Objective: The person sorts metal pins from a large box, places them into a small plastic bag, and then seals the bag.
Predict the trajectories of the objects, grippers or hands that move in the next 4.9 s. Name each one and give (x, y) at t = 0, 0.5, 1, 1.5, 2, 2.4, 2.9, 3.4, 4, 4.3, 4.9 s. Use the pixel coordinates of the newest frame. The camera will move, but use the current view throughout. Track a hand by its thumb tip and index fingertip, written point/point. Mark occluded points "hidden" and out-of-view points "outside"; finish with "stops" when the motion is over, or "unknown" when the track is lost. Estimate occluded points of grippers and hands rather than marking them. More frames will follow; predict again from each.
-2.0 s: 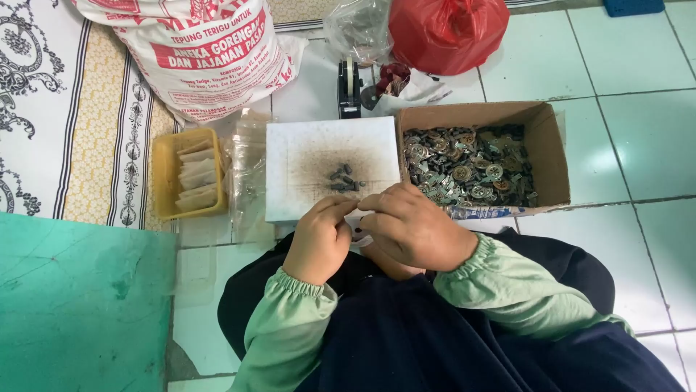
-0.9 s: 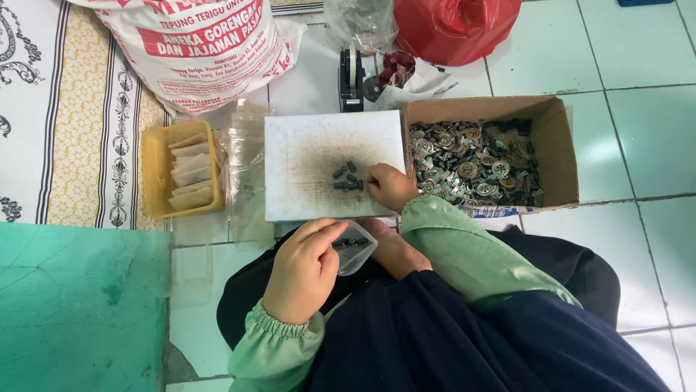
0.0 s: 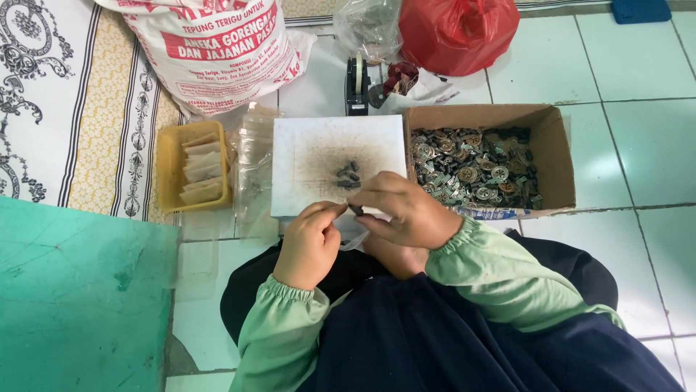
small clear plastic bag: (350, 230) (357, 236) (351, 248) (343, 245) (343, 245) (342, 242) (343, 234) (357, 251) (351, 263) (360, 254) (362, 248)
small dark metal pin: (353, 176) (353, 176) (358, 177) (366, 174) (360, 182) (353, 192) (339, 210) hidden hidden hidden hidden
left hand: (329, 223)/(346, 206) (320, 231)/(347, 207) (324, 240)/(345, 219) (320, 239)/(338, 219) (320, 242)/(338, 220) (320, 238)/(338, 218) (322, 229)/(337, 214) (323, 245)/(348, 220) (326, 267)/(340, 241) (339, 243)/(361, 223) (332, 242)/(358, 219)
right hand: (361, 217)/(349, 199) (393, 187)/(390, 178) (364, 180)/(363, 178) (365, 177)/(365, 176) (360, 167)/(353, 167) (353, 164)/(353, 167) (346, 212)/(337, 205) (389, 162)/(389, 156) (370, 178)/(365, 172) (366, 166)/(364, 154) (380, 174)/(378, 163)

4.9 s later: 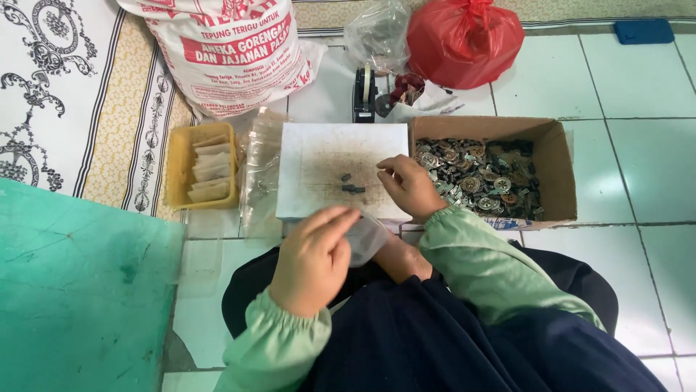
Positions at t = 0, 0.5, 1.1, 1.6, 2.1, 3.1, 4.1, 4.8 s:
small clear plastic bag: (364, 237) (364, 255) (356, 257) (355, 252) (361, 240) (364, 247) (333, 218) (336, 238)
left hand: (336, 231)/(362, 210) (341, 246)/(361, 230) (332, 258)/(348, 237) (332, 248)/(351, 230) (352, 224)/(362, 217) (343, 245)/(361, 228) (304, 225)/(320, 202) (314, 236)/(331, 216)
right hand: (382, 175)/(380, 164) (361, 193)/(362, 184) (358, 190)/(357, 180) (365, 186)/(367, 184) (367, 231)/(371, 234) (353, 191)/(354, 182) (365, 178)/(364, 173) (347, 176)/(348, 173)

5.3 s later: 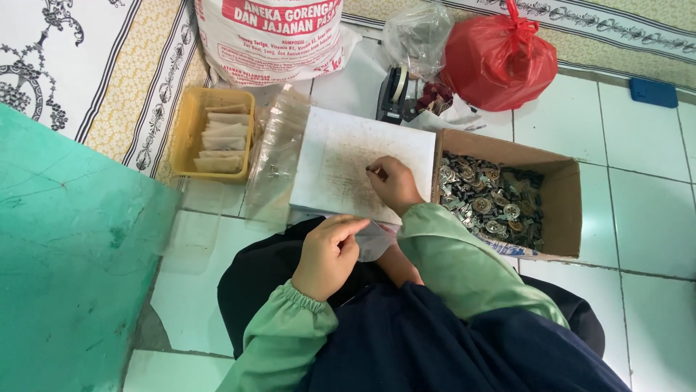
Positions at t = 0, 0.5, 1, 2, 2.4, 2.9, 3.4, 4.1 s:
small clear plastic bag: (372, 240) (370, 229) (375, 233) (443, 252) (446, 271) (439, 169) (404, 184) (391, 184)
left hand: (350, 237)/(371, 220) (347, 225)/(368, 210) (348, 232)/(370, 214) (426, 258)/(428, 249) (435, 257)/(441, 258) (429, 147)/(431, 146) (375, 215)/(383, 217) (390, 189)/(399, 163)
right hand: (371, 176)/(373, 170) (383, 235)/(377, 226) (401, 237)/(402, 234) (467, 246)/(470, 243) (464, 262)/(472, 254) (467, 152)/(469, 145) (415, 236)/(415, 220) (397, 186)/(400, 165)

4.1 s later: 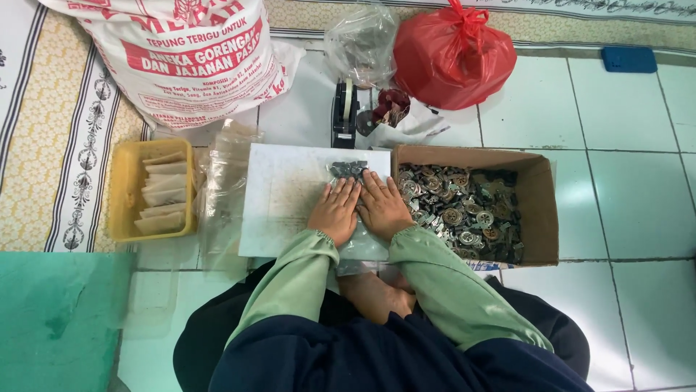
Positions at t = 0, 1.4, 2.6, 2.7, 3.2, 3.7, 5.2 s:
small clear plastic bag: (353, 207) (345, 207) (353, 226) (353, 227) (356, 218) (357, 216) (355, 228)
left hand: (354, 213)/(359, 184) (347, 220)/(347, 193) (330, 276)/(342, 261) (332, 276)/(343, 262) (342, 257)/(336, 254) (344, 251)/(342, 241) (343, 256)/(344, 247)
right hand: (361, 208)/(361, 185) (354, 226)/(349, 199) (388, 273)/(373, 260) (381, 274)/(372, 260) (377, 247)/(376, 242) (377, 241)/(382, 225) (381, 252)/(377, 242)

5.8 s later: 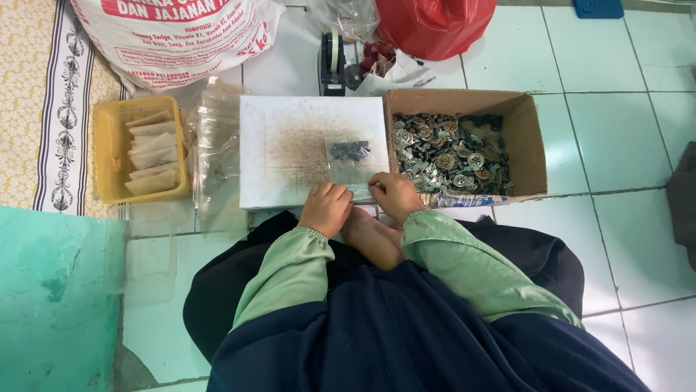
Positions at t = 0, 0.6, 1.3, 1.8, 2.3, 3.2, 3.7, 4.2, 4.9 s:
left hand: (353, 202)/(349, 197) (349, 199)/(347, 198) (352, 202)/(346, 199) (345, 195)/(341, 197) (339, 189)/(338, 173) (357, 207)/(351, 175) (353, 211)/(349, 175) (364, 216)/(362, 170) (368, 209)/(358, 164)
right hand: (374, 189)/(371, 184) (375, 199)/(369, 192) (368, 195)/(368, 186) (368, 201)/(367, 193) (370, 186)/(369, 177) (367, 176)/(370, 165) (346, 217)/(357, 171) (372, 159)/(374, 141) (343, 84)/(350, 88)

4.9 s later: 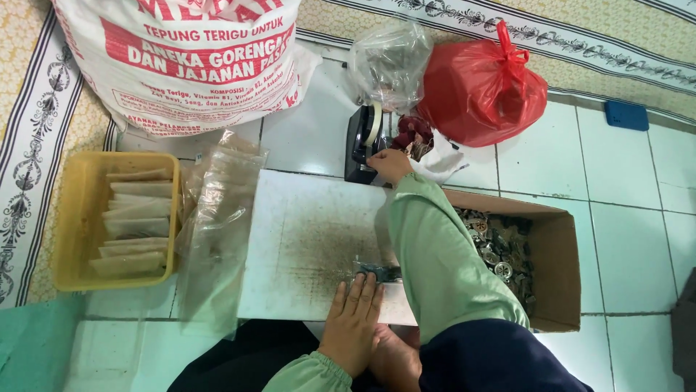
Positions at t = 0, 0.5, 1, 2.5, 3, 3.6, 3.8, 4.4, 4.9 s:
strip of clear tape: hidden (379, 150) (372, 166) (404, 243) (396, 293) (393, 280) (394, 280) (391, 292) hidden
left hand: (378, 333)/(379, 284) (379, 335)/(380, 285) (380, 334)/(379, 285) (373, 323)/(382, 279) (374, 321)/(384, 279) (370, 318)/(387, 281) stops
right hand: (370, 163)/(374, 166) (383, 158)/(383, 162) (376, 175)/(383, 162) (409, 239)/(417, 235) (405, 296)/(410, 291) (401, 288)/(412, 287) (404, 287)/(412, 286) (405, 301)/(411, 287) (395, 320)/(399, 291)

